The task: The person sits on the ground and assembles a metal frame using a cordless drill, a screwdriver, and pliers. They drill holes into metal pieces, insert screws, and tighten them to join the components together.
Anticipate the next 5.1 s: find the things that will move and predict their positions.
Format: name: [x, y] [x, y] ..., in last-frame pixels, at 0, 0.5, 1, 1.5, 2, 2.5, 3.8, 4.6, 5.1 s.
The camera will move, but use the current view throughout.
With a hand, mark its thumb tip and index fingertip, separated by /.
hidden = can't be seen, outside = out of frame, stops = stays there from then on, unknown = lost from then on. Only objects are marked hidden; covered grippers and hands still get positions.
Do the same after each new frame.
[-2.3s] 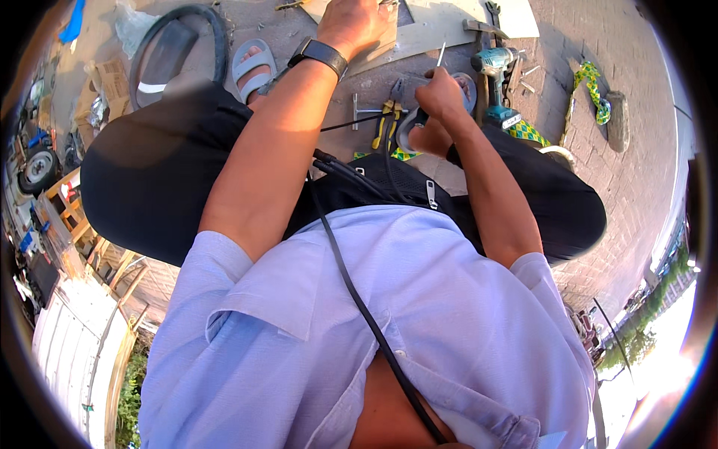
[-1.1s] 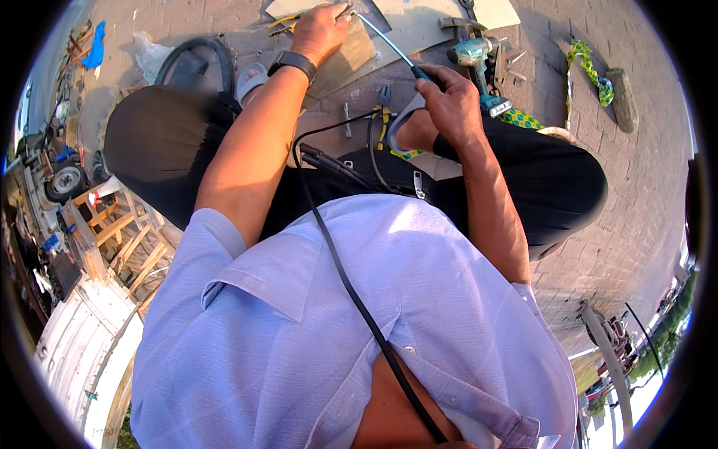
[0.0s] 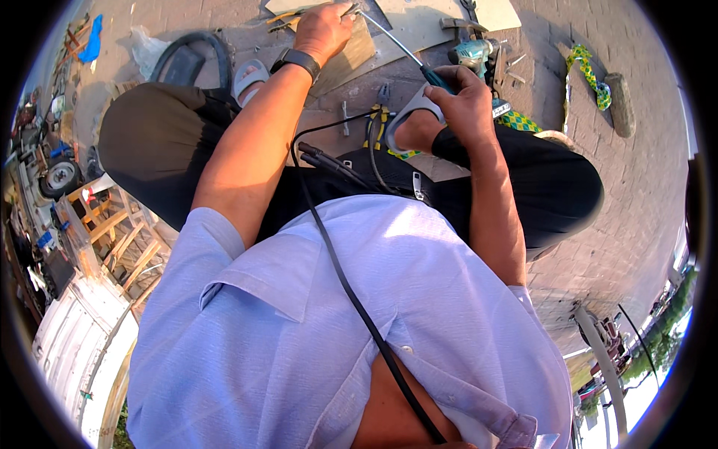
long screwdriver with green handle: [417, 63] [409, 70] [414, 69] [416, 66] [421, 66] [423, 63] [431, 59] [429, 63] [441, 72]
left hand: [351, 15]/[345, 4] [352, 15]/[347, 3] [353, 16]/[346, 5] [355, 17]/[348, 7] [356, 17]/[349, 7] [358, 18]/[352, 9] [358, 18]/[351, 7] [359, 19]/[352, 8] [367, 30]/[359, 21]
right hand: [430, 87]/[435, 75] [423, 93]/[421, 90] [436, 82]/[426, 86] [429, 90]/[427, 79] [441, 81]/[434, 77] [447, 87]/[446, 81] [472, 78]/[463, 77] [467, 83]/[456, 85] [469, 95]/[463, 91]

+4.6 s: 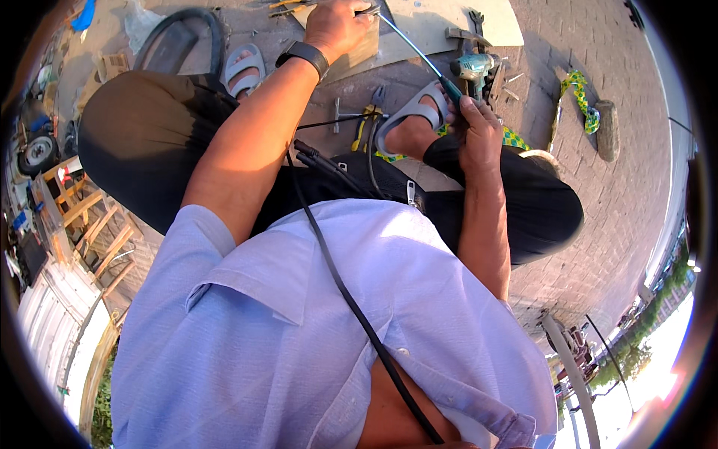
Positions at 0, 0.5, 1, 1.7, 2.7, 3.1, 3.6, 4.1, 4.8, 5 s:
long screwdriver with green handle: [435, 72] [446, 83] [445, 39] hidden hidden hidden hidden hidden hidden hidden
long dark metal frame piece: [357, 48] [363, 51] [370, 41] [384, 61] [339, 64] [332, 55] [334, 53] [328, 50] [322, 57] [328, 57]
left hand: [370, 16]/[365, 4] [377, 29]/[370, 18] [362, 53]/[356, 34] [397, 116]/[396, 106] [355, 113]/[347, 116] [348, 118]/[329, 108] [308, 87]/[306, 80] [319, 61]/[312, 47] [364, 130]/[356, 121] [367, 128]/[357, 119]
right hand: [470, 97]/[458, 97] [471, 109]/[464, 104] [429, 37]/[435, 22] [393, 15]/outside outside outside outside outside outside outside

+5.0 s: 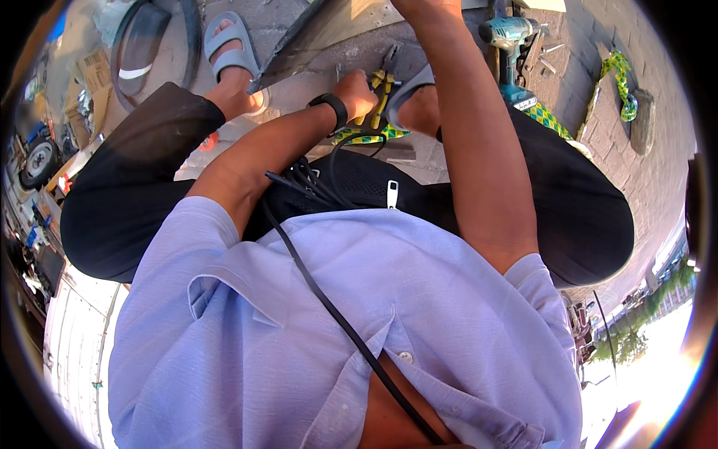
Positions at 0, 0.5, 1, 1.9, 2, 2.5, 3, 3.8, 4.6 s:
long dark metal frame piece: [311, 29] [329, 11] [355, 19] [355, 49] [350, 48] [303, 66] [301, 65] [292, 67] [291, 66]
yellow-handled pliers: [381, 81] [389, 99] [209, 125] [302, 54] [293, 57] [248, 85] [252, 82] [233, 76] [229, 78]
left hand: [375, 95]/[364, 83] [372, 96]/[359, 80] [246, 66]/[250, 55] [340, 55]/[345, 49] [331, 58]/[338, 48] [294, 77]/[300, 60] [299, 77]/[296, 69] [280, 72]/[273, 52] [271, 76]/[261, 50]

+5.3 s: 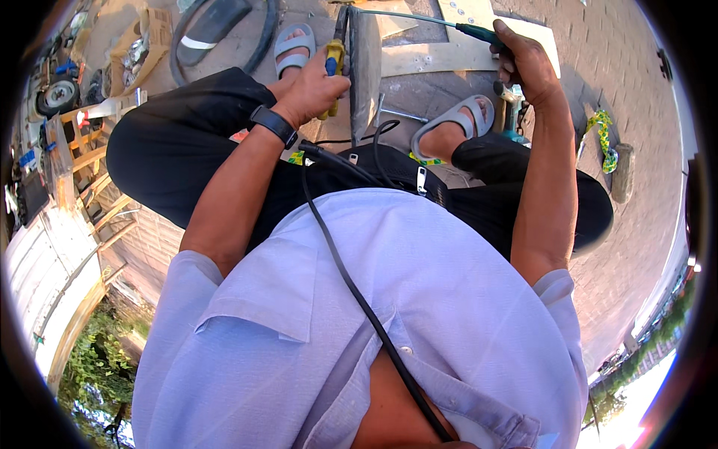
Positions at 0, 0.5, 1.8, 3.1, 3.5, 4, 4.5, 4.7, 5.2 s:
long screwdriver with green handle: [448, 25] [451, 29] [462, 38] [462, 31] [459, 32] [461, 30] [459, 35] [461, 31] [464, 31]
yellow-handled pliers: [334, 56] [339, 60] [350, 56] [351, 56] [348, 57] [349, 58] [350, 60] [352, 56] [356, 54]
left hand: [348, 79]/[342, 64] [349, 80]/[351, 61] [357, 79]/[355, 51] [365, 81]/[360, 85] [363, 83]/[356, 85] [361, 88]/[352, 91] [362, 90]/[355, 93] [365, 82]/[355, 90] [369, 85]/[363, 89]
right hand: [495, 31]/[493, 51] [494, 36]/[490, 49] [505, 46]/[498, 55] [505, 36]/[498, 39] [499, 38]/[493, 49] [503, 31]/[498, 44] [501, 37]/[499, 52] stops

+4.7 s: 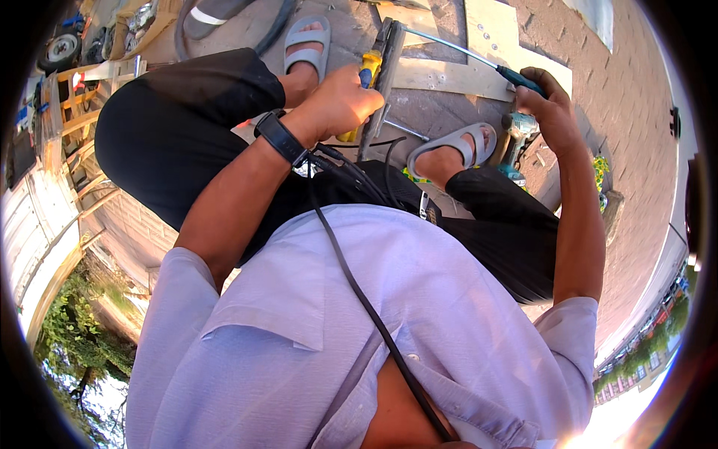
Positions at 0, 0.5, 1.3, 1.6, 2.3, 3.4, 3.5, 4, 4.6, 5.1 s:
long screwdriver with green handle: [487, 63] [491, 64] [495, 67] [492, 77] [495, 77] [497, 80] [496, 81] [495, 81] [495, 84] [501, 71]
yellow-handled pliers: [370, 67] [376, 66] [378, 69] [379, 69] [382, 69] stops
left hand: [379, 98]/[366, 103] [383, 103]/[375, 103] [379, 104]/[366, 95] [383, 104]/[368, 98] [382, 99]/[369, 94] [377, 99]/[373, 90] [378, 98]/[371, 90] [382, 99]/[374, 91] stops
right hand: [522, 83]/[518, 81] [525, 85]/[520, 85] [507, 80]/[514, 74] [506, 91]/[508, 103] [511, 90]/[509, 94] [511, 90]/[512, 91] [511, 93]/[510, 101] [508, 86]/[512, 101] [508, 87]/[511, 106] [512, 83]/[519, 81]

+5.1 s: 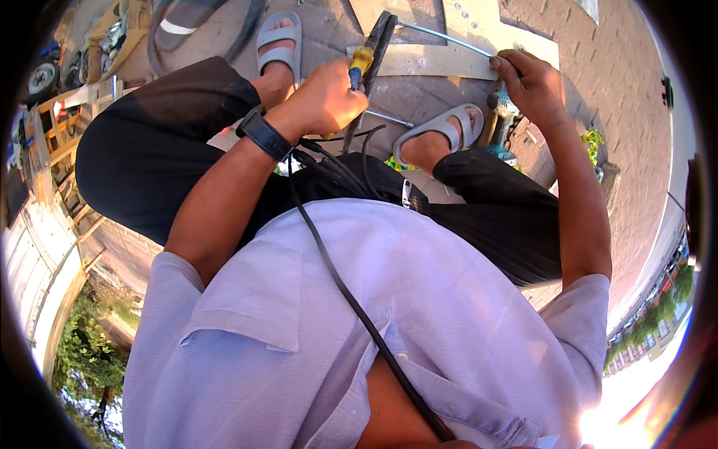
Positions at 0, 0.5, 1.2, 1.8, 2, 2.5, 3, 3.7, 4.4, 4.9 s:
long screwdriver with green handle: [481, 52] [486, 56] [484, 58] [483, 58] [475, 70] [477, 59] [473, 63] [471, 70] stops
yellow-handled pliers: [360, 63] [355, 65] [358, 65] [358, 66] [362, 69] [361, 69] [362, 65] [367, 71] [346, 65] [344, 79]
left hand: [361, 94]/[351, 88] [356, 93]/[346, 88] [352, 93]/[355, 83] [353, 95]/[355, 84] [353, 98]/[358, 84] [359, 98]/[353, 89] [361, 95]/[353, 85] [365, 99]/[355, 88] [357, 92]/[347, 95] [367, 68]/[345, 71]
right hand: [494, 64]/[501, 61] [497, 68]/[503, 59] [493, 68]/[501, 66] [491, 66]/[501, 71] [484, 76]/[499, 100] [485, 67]/[501, 78] [481, 66]/[498, 93] [479, 73]/[494, 99] stops

